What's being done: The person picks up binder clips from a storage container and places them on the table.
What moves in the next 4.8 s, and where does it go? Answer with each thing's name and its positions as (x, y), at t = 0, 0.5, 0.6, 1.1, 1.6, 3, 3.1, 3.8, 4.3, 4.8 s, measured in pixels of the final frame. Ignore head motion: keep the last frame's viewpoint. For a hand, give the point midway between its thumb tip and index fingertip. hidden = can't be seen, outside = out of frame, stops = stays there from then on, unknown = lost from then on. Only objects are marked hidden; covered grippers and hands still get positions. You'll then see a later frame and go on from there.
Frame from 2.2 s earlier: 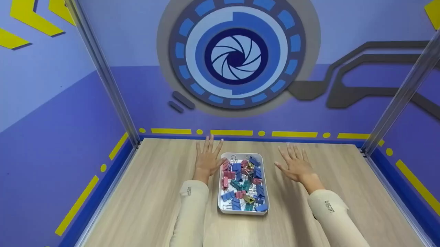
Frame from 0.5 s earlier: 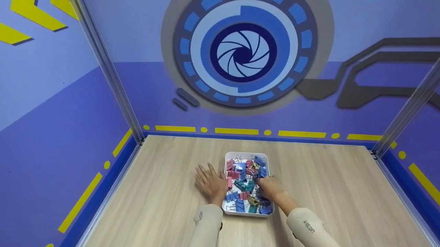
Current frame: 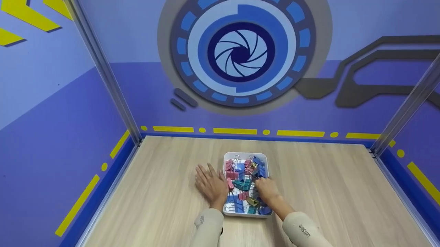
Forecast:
blue binder clip: hidden hidden hidden hidden (280, 167) hidden hidden (302, 178) stops
right hand: (262, 189) (262, 188) (262, 187) (261, 185) (283, 171) (295, 172) (289, 167) (253, 175) (254, 176) (257, 176)

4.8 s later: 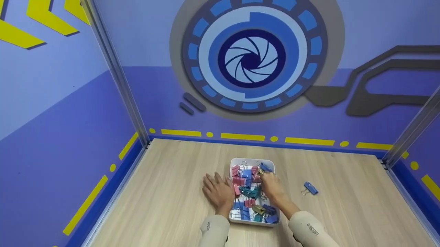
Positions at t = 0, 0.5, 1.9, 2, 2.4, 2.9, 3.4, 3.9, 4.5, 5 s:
pink binder clip: (266, 188) (266, 188) (266, 188) (266, 188) (266, 188) (266, 188) hidden hidden (268, 178) (289, 177)
right hand: (264, 183) (284, 174) (328, 191) (329, 190) (327, 186) (283, 175) (268, 192) (268, 193) (271, 184) (291, 180)

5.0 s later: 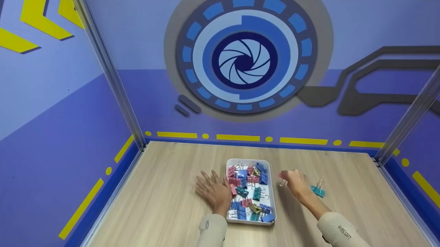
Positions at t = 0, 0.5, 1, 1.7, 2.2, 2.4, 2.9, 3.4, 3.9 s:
pink binder clip: (283, 176) (287, 186) (291, 185) (297, 184) stops
teal binder clip: (257, 193) (257, 193) (257, 193) (257, 193) (258, 195) (259, 198) (258, 198) (264, 184) (280, 181)
blue binder clip: (265, 209) (265, 209) (265, 209) (265, 209) (265, 209) (266, 207) (267, 204) (268, 201) (278, 196)
right hand: (286, 179) (289, 190) (296, 187) (259, 191) (261, 202) (263, 202) (263, 202) (269, 187) (285, 184)

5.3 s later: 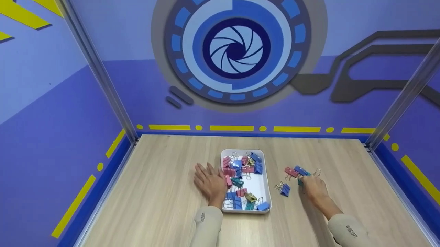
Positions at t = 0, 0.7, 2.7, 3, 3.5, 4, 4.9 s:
blue binder clip: (285, 190) hidden hidden hidden hidden (285, 180) (285, 181)
blue binder clip: (263, 206) (263, 206) (265, 201) (274, 191) (286, 192) hidden hidden
right hand: (307, 188) (269, 188) (262, 199) (270, 189) (290, 189) (296, 190) (269, 184)

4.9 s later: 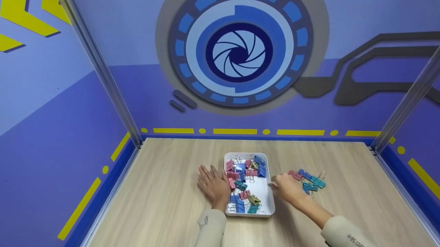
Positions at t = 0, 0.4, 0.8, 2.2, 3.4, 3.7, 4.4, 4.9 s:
yellow binder clip: (254, 200) hidden hidden (257, 194) (293, 196) (295, 193) stops
right hand: (273, 188) (252, 201) (255, 200) (259, 195) (298, 199) (297, 196) (284, 192) (262, 211)

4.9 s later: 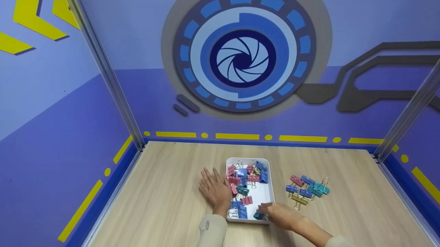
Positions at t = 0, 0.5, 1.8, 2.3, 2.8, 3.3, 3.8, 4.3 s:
teal binder clip: (259, 215) (258, 214) (296, 201) (323, 209) (319, 206) (317, 201) (319, 201) (322, 201)
right hand: (264, 217) (261, 217) (301, 202) (326, 213) (322, 209) (320, 204) (306, 200) (257, 197)

